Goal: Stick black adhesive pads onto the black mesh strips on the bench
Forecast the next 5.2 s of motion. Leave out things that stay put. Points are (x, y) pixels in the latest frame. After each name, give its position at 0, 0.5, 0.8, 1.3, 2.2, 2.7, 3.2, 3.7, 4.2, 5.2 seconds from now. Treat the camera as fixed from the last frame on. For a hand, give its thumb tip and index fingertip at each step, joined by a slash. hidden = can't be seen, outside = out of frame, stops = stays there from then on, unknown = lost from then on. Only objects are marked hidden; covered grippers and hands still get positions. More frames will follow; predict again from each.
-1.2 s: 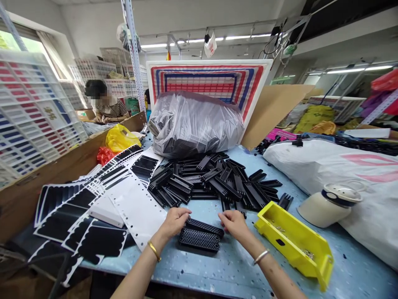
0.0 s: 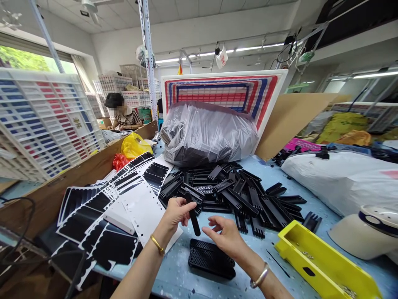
black mesh strip: (210, 247) (210, 247) (210, 247) (210, 247) (210, 247) (210, 247) (210, 247) (213, 251) stops
black mesh strip: (195, 221) (206, 227) (207, 240) (210, 242) (210, 242) (210, 242) (210, 242) (211, 245) stops
black mesh strip: hidden hidden hidden hidden hidden (211, 217) (210, 235) stops
black mesh strip: (211, 256) (211, 256) (211, 256) (211, 256) (211, 256) (211, 256) (211, 256) (214, 261) (215, 264) (212, 264)
black mesh strip: (211, 266) (211, 266) (211, 266) (211, 266) (211, 266) (211, 266) (211, 266) (213, 271) stops
left hand: (198, 201)/(189, 210) (195, 214)/(191, 222) (194, 231)/(194, 244) (174, 218)/(179, 213) (183, 206)/(189, 206) (207, 207)/(209, 206) (193, 221)/(196, 221) (195, 229)/(199, 231) (193, 230)/(195, 227) (195, 232)/(196, 228)
right hand: (202, 227)/(204, 222) (220, 237)/(213, 235) (223, 244)/(216, 248) (195, 219)/(195, 215) (208, 221)/(206, 216) (213, 214)/(206, 217) (220, 225)/(218, 231) (227, 226)/(217, 235) (240, 239)/(236, 246) (235, 253)/(225, 255)

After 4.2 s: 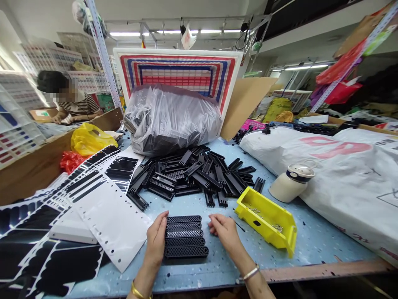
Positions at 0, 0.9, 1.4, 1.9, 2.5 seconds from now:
yellow plastic parts bin: (266, 218) (266, 218) (266, 218) (266, 231) (268, 236)
left hand: (165, 217)/(168, 213) (167, 218)/(170, 214) (162, 220)/(162, 213) (282, 286)/(260, 276) (277, 267)/(261, 264)
right hand: (208, 212)/(205, 219) (205, 225)/(197, 229) (281, 219)/(275, 217) (273, 221)/(277, 225) (251, 216)/(249, 219)

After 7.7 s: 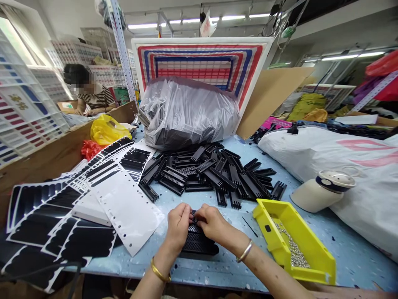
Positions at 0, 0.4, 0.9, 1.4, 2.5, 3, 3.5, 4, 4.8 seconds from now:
black mesh strip: (199, 234) (199, 234) (193, 229) (196, 231) (191, 236) (190, 242) (187, 239) stops
black mesh strip: (197, 226) (196, 221) (193, 219) (192, 218) (185, 214) stops
black mesh strip: (195, 215) (197, 213) (191, 210) (187, 205) stops
black mesh strip: (200, 242) (200, 242) (200, 242) (196, 237) (191, 242) (191, 249) (188, 249) stops
black mesh strip: (200, 250) (200, 250) (200, 250) (197, 247) (196, 253) (192, 259) (190, 260) stops
left hand: (191, 205)/(193, 216) (182, 203)/(191, 204) (175, 221)/(178, 223) (180, 225)/(183, 230) (186, 245)/(182, 231) (177, 275)/(178, 247) (179, 274)/(177, 237) stops
right hand: (201, 222)/(194, 224) (211, 215)/(206, 216) (205, 212)/(203, 212) (210, 216)/(208, 215) (204, 224)/(205, 236) (196, 226)/(193, 233) (195, 224)/(188, 230) (192, 230)/(190, 239) (184, 223)/(185, 229)

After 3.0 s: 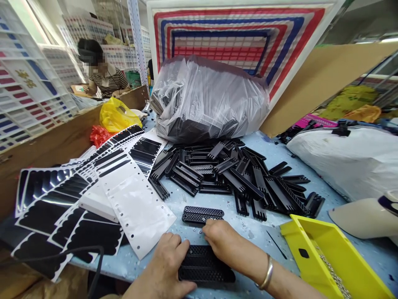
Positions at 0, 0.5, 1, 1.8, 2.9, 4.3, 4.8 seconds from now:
black mesh strip: (202, 251) (200, 248) (199, 249) (199, 250) (203, 245) (203, 245) (206, 241)
black mesh strip: (200, 219) (200, 219) (200, 219) (200, 219) (200, 219) (200, 219) (206, 233)
black mesh strip: (204, 211) (204, 211) (204, 211) (204, 211) (204, 211) (204, 211) (207, 225)
black mesh strip: (205, 262) (201, 262) (201, 262) (201, 264) (205, 258) (205, 258) (207, 251)
black mesh strip: (206, 275) (203, 275) (203, 276) (203, 278) (207, 271) (207, 271) (208, 263)
left hand: (188, 288)/(189, 256) (190, 286)/(189, 245) (191, 288)/(187, 245) (193, 289)/(188, 246) (176, 223)/(180, 204) (186, 286)/(183, 219) (193, 274)/(187, 217)
right hand: (211, 234)/(206, 241) (210, 232)/(201, 236) (207, 241)/(204, 251) (196, 228)/(197, 234) (222, 222)/(217, 202) (232, 246)/(223, 227) (230, 236)/(221, 223)

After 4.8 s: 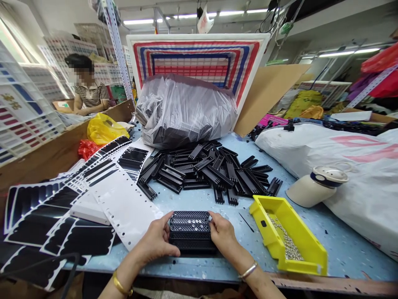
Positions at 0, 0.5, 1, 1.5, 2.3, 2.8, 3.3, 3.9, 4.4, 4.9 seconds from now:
black mesh strip: (190, 228) (191, 227) (192, 227) (192, 227) (192, 227) (194, 226) (194, 225) (199, 226) (194, 226) (194, 226)
black mesh strip: (190, 221) (191, 221) (191, 220) (191, 220) (192, 220) (193, 219) (193, 219) (198, 219) (193, 218) (193, 218)
black mesh strip: (190, 214) (191, 213) (192, 213) (192, 213) (192, 212) (193, 212) (193, 212) (198, 212) (196, 212) (193, 212)
black mesh strip: (191, 236) (192, 236) (193, 236) (193, 236) (193, 235) (194, 234) (194, 234) (200, 234) (195, 234) (195, 234)
black mesh strip: (192, 247) (194, 247) (198, 252) (195, 244) (195, 243) (195, 244) (195, 243) (200, 243) (196, 243) (196, 243)
left hand: (178, 255)/(174, 212) (178, 255)/(176, 213) (172, 258)/(171, 217) (169, 252)/(172, 219) (166, 223)/(172, 208) (165, 226)/(171, 213) (167, 227)/(175, 213) (189, 220)/(193, 224) (182, 215)/(188, 218) (177, 213)/(181, 208)
right hand: (212, 223)/(204, 214) (216, 224)/(209, 217) (214, 255)/(213, 252) (214, 251)/(210, 235) (214, 215)/(208, 213) (215, 219)/(211, 223) (215, 221)/(209, 223) (205, 218)/(201, 221) (207, 210)/(203, 213) (204, 209)/(206, 216)

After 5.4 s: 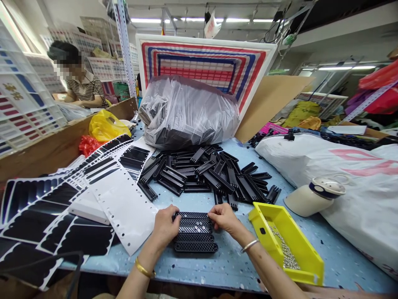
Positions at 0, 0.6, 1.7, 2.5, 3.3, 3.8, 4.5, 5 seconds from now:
left hand: (177, 215)/(180, 213) (179, 214)/(178, 203) (176, 214)/(178, 213) (177, 214)/(180, 213) (196, 222)/(194, 213) (193, 221)/(191, 205) (192, 219)/(189, 204) (191, 220)/(188, 204)
right hand: (207, 214)/(210, 219) (205, 213)/(209, 219) (205, 213)/(208, 218) (205, 212)/(208, 217) (203, 221)/(208, 222) stops

